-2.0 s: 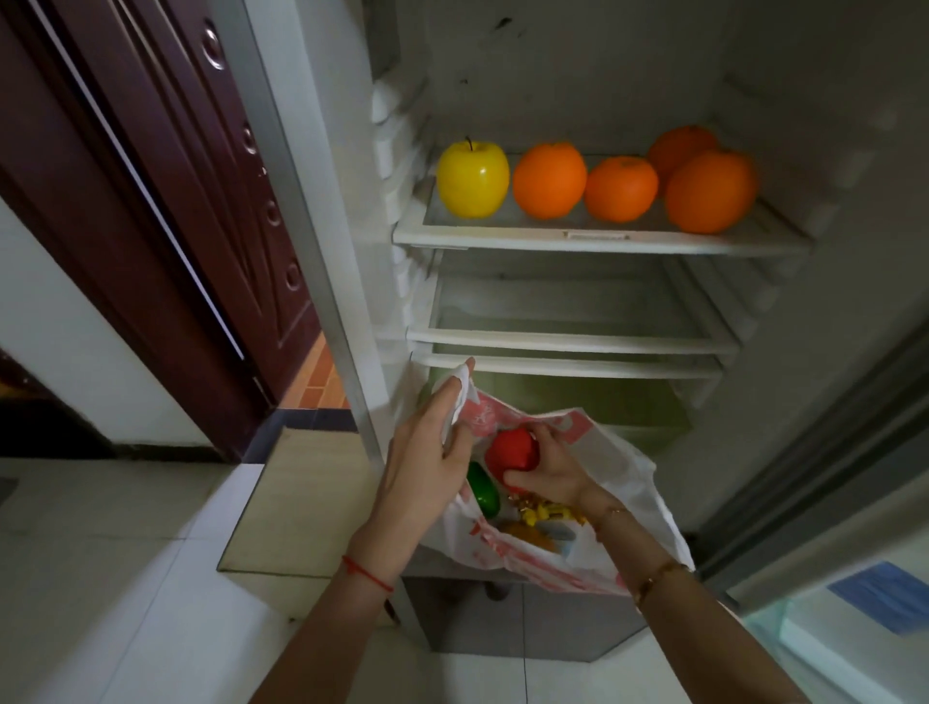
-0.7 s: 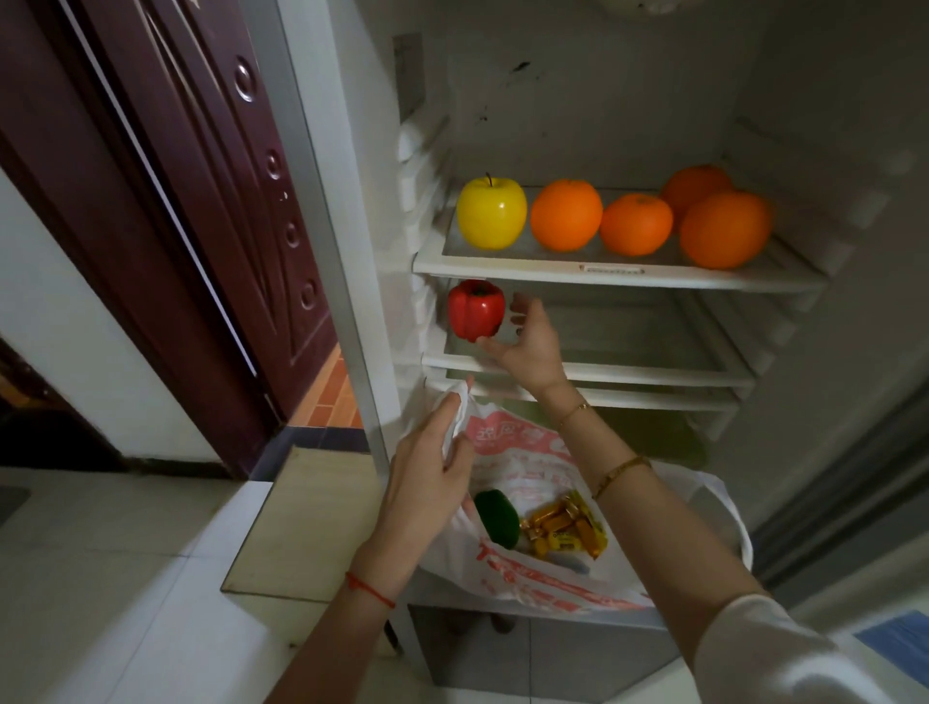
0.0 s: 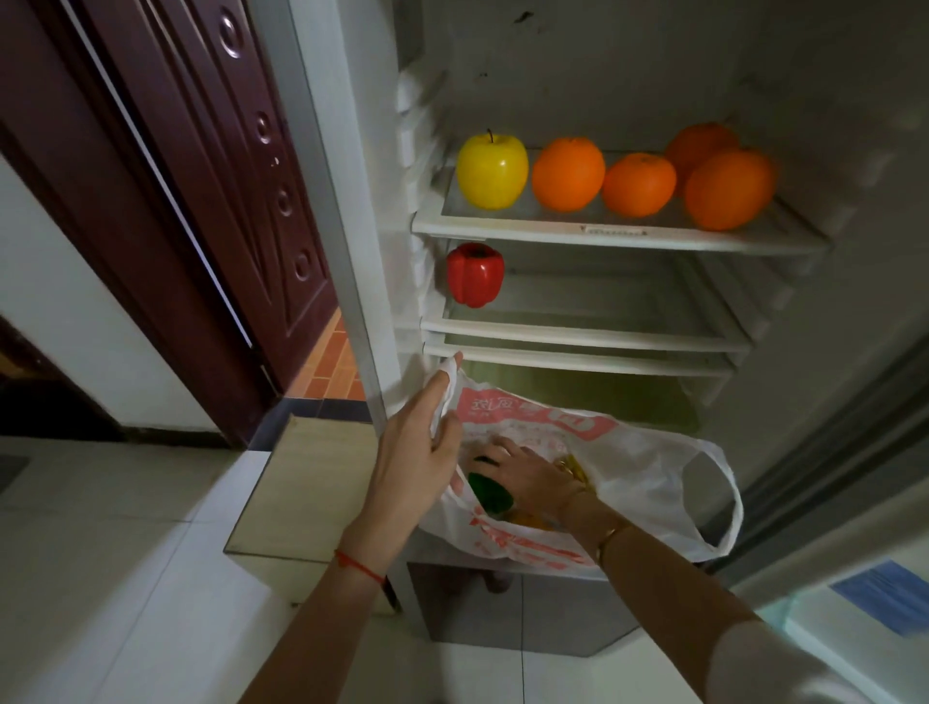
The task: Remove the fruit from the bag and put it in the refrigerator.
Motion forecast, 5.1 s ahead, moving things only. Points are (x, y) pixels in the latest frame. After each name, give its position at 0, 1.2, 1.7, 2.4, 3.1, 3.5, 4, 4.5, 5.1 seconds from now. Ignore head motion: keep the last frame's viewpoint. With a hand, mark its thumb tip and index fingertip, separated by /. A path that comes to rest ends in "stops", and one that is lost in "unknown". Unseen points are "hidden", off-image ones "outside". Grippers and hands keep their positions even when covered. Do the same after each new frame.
green bell pepper: (489, 489) (539, 276) stops
yellow-brown potato: hidden hidden hidden (518, 539) (596, 318) (596, 281) (595, 289) stops
bunch of gold and yellow wrapped candies: (570, 472) (570, 472) (570, 472) (570, 472) (570, 472) (570, 472) (570, 472) (541, 493) (540, 488)
left hand: (454, 409)/(457, 353) (475, 384)/(479, 327) (481, 390)/(489, 334) (485, 442)/(492, 388) (499, 412)/(512, 354) (513, 403)/(523, 339) (510, 403)/(521, 343) (506, 418)/(518, 358) (503, 412)/(514, 352)
right hand: (493, 516)/(467, 461) (526, 282)/(561, 267) (550, 308)/(581, 300) (514, 531)/(521, 501) (595, 317)/(611, 310) (578, 289)/(619, 274) (611, 311)/(625, 315) (554, 485)/(547, 468) (564, 488)/(563, 453)

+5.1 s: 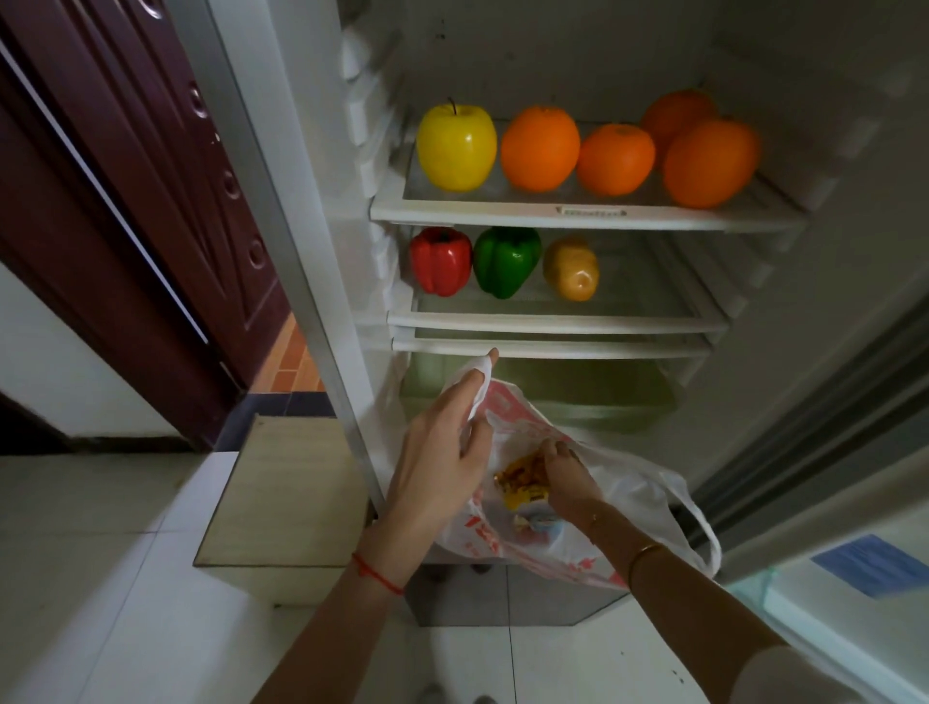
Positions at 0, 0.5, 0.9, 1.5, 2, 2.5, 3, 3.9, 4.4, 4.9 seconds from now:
white plastic bag with red print: (544, 486) (554, 488) (551, 498) (574, 515) (579, 519) (575, 518) (572, 511) (551, 481) (554, 496) (567, 515)
bunch of gold and yellow wrapped candies: (523, 480) (527, 476) (547, 454) (814, 568) (815, 629) (774, 614) stops
bunch of gold wrapped candies: hidden hidden (533, 474) (533, 474) (533, 474) (533, 474) (533, 474) (511, 477) (520, 456) (586, 473)
left hand: (483, 414)/(492, 349) (487, 415)/(500, 349) (525, 422)/(537, 356) (570, 438)/(592, 374) (581, 444)/(602, 381) (566, 442)/(588, 380) (547, 438)/(565, 370) (496, 416)/(498, 368) (503, 403)/(517, 357) (560, 436)/(565, 404)
right hand: (546, 476)/(544, 440) (534, 481)/(535, 480) (549, 464)/(558, 466) (805, 572)/(804, 589) (810, 635)/(819, 659) (775, 609)/(804, 644) (700, 508)/(683, 517) (527, 473)/(519, 455) (512, 469)/(515, 443) (582, 463)/(578, 465)

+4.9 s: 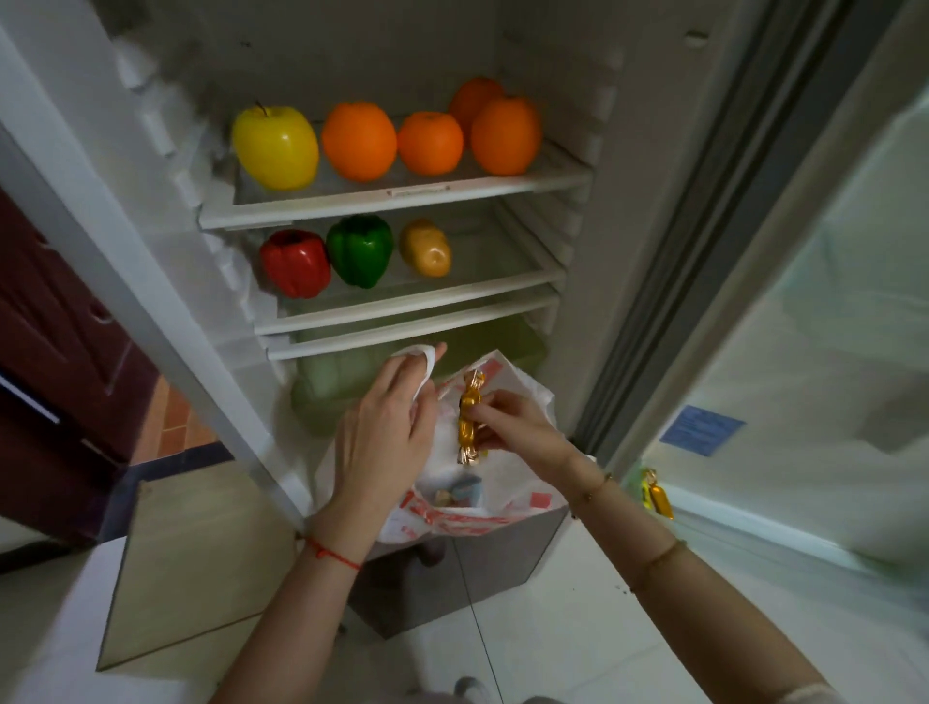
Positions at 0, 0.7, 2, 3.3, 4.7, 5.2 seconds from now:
white plastic bag with red print: (453, 453) (480, 457) (448, 453) (448, 433) (464, 444) (468, 445)
bunch of gold wrapped candies: (470, 418) (686, 486) (663, 484) stops
bunch of yellow and blue wrapped candies: (481, 438) (481, 438) hidden (460, 479) (455, 488) (445, 469)
left hand: (430, 386)/(432, 360) (485, 403)/(491, 369) (410, 403)/(418, 371) (404, 386)/(412, 354) (408, 401)/(419, 379) (409, 393)/(423, 377)
right hand: (465, 411)/(464, 414) (680, 471)/(686, 496) (469, 425)/(469, 432) (472, 415)/(479, 416) (451, 468)/(458, 467) (452, 488)/(462, 475)

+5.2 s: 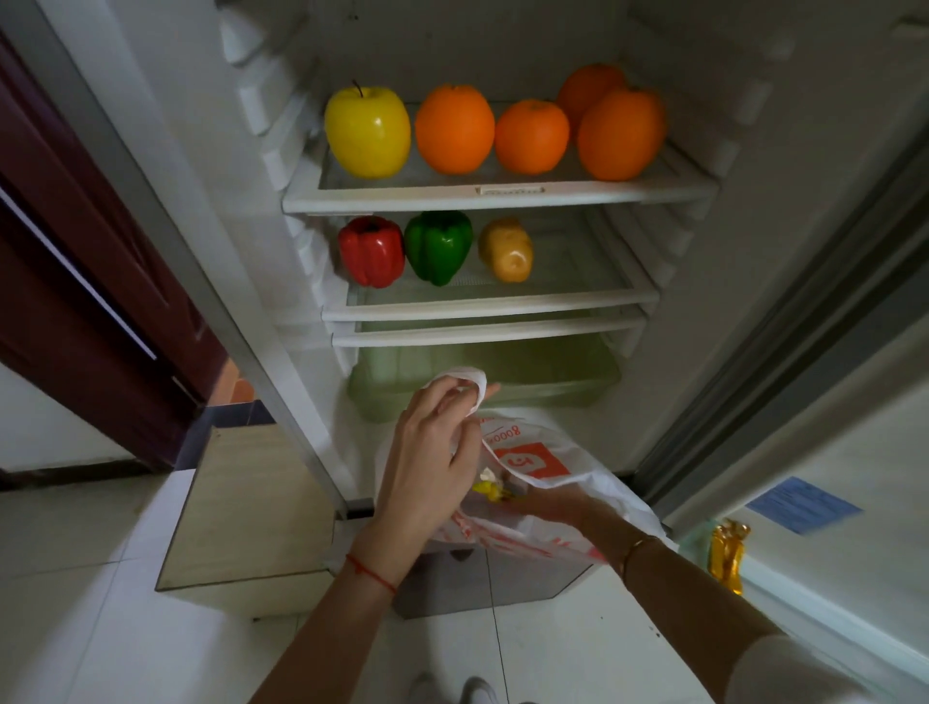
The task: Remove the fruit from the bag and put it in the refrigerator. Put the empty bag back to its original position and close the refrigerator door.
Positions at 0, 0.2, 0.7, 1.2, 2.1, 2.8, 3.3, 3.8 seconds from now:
white plastic bag with red print: (523, 482) (516, 493) (533, 474) (555, 490) (554, 497) (494, 487) (352, 616) (226, 631)
bunch of yellow and blue wrapped candies: (491, 486) (510, 457) (602, 429) (799, 578) (750, 559) stops
left hand: (468, 414)/(484, 396) (483, 411)/(500, 391) (533, 433)/(542, 404) (602, 467)/(611, 434) (594, 470)/(612, 436) (425, 523)/(439, 468) (85, 703)/(97, 640) outside
right hand: (496, 509)/(507, 494) (507, 481)/(511, 467) (595, 441)/(613, 430) (800, 583)/(802, 612) (684, 541)/(693, 543) (564, 488)/(565, 472) (317, 550)/(365, 548) (192, 488)/(213, 499)

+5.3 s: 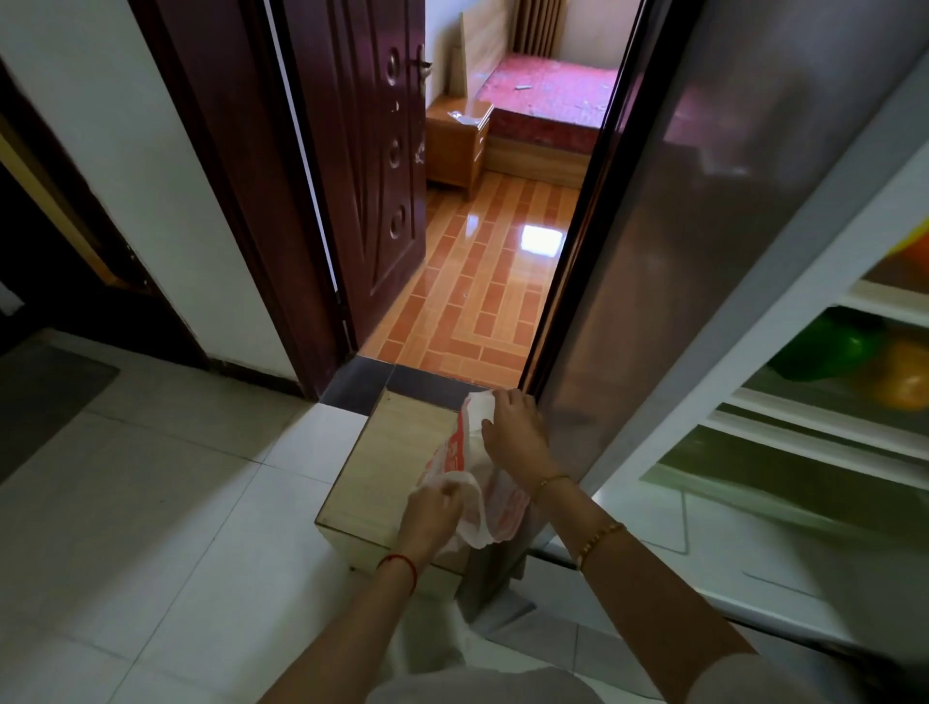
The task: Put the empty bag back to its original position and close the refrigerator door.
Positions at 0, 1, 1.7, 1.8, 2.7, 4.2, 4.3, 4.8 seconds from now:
white plastic bag with red print: (473, 472) (450, 489) stops
left hand: (462, 489)/(461, 482) (458, 660)/(481, 615) outside unknown
right hand: (492, 417)/(499, 393) outside unknown

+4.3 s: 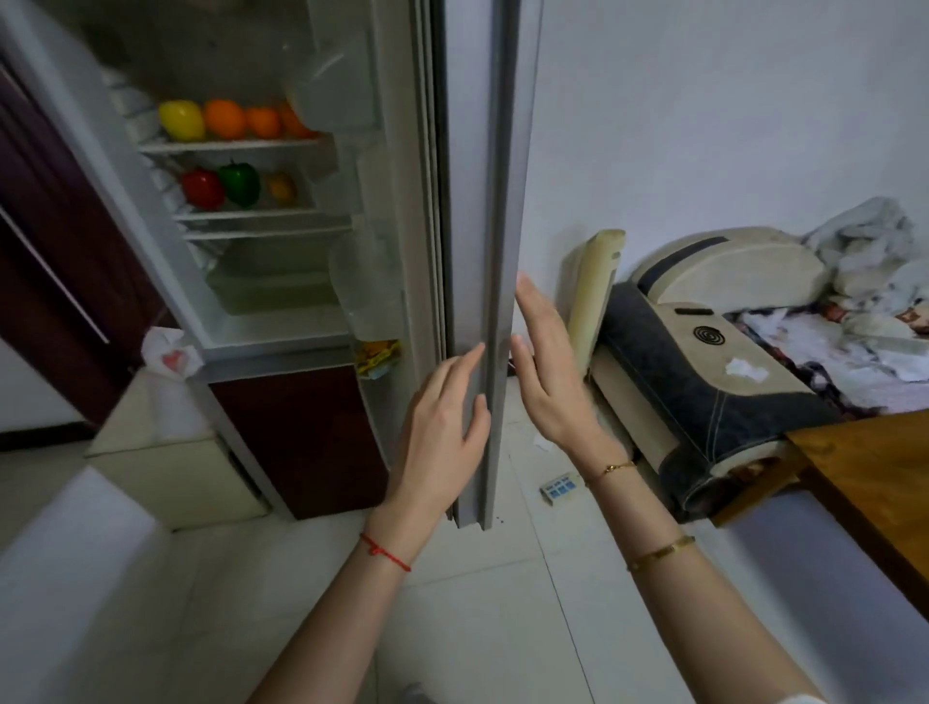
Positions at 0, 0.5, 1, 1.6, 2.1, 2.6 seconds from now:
maroon refrigerator door with white interior: (421, 240) (344, 254) (300, 219) (276, 202) (279, 188) (297, 191)
left hand: (480, 393)/(479, 339) (307, 412)/(291, 365) (116, 394)/(75, 339) (44, 340)/(18, 292) (46, 284)/(34, 243) (72, 259)/(60, 219)
right hand: (516, 333)/(521, 279) (327, 355)/(324, 295) (117, 347)/(128, 278) (35, 287)/(23, 230) (49, 245)/(35, 194) (74, 218)/(62, 172)

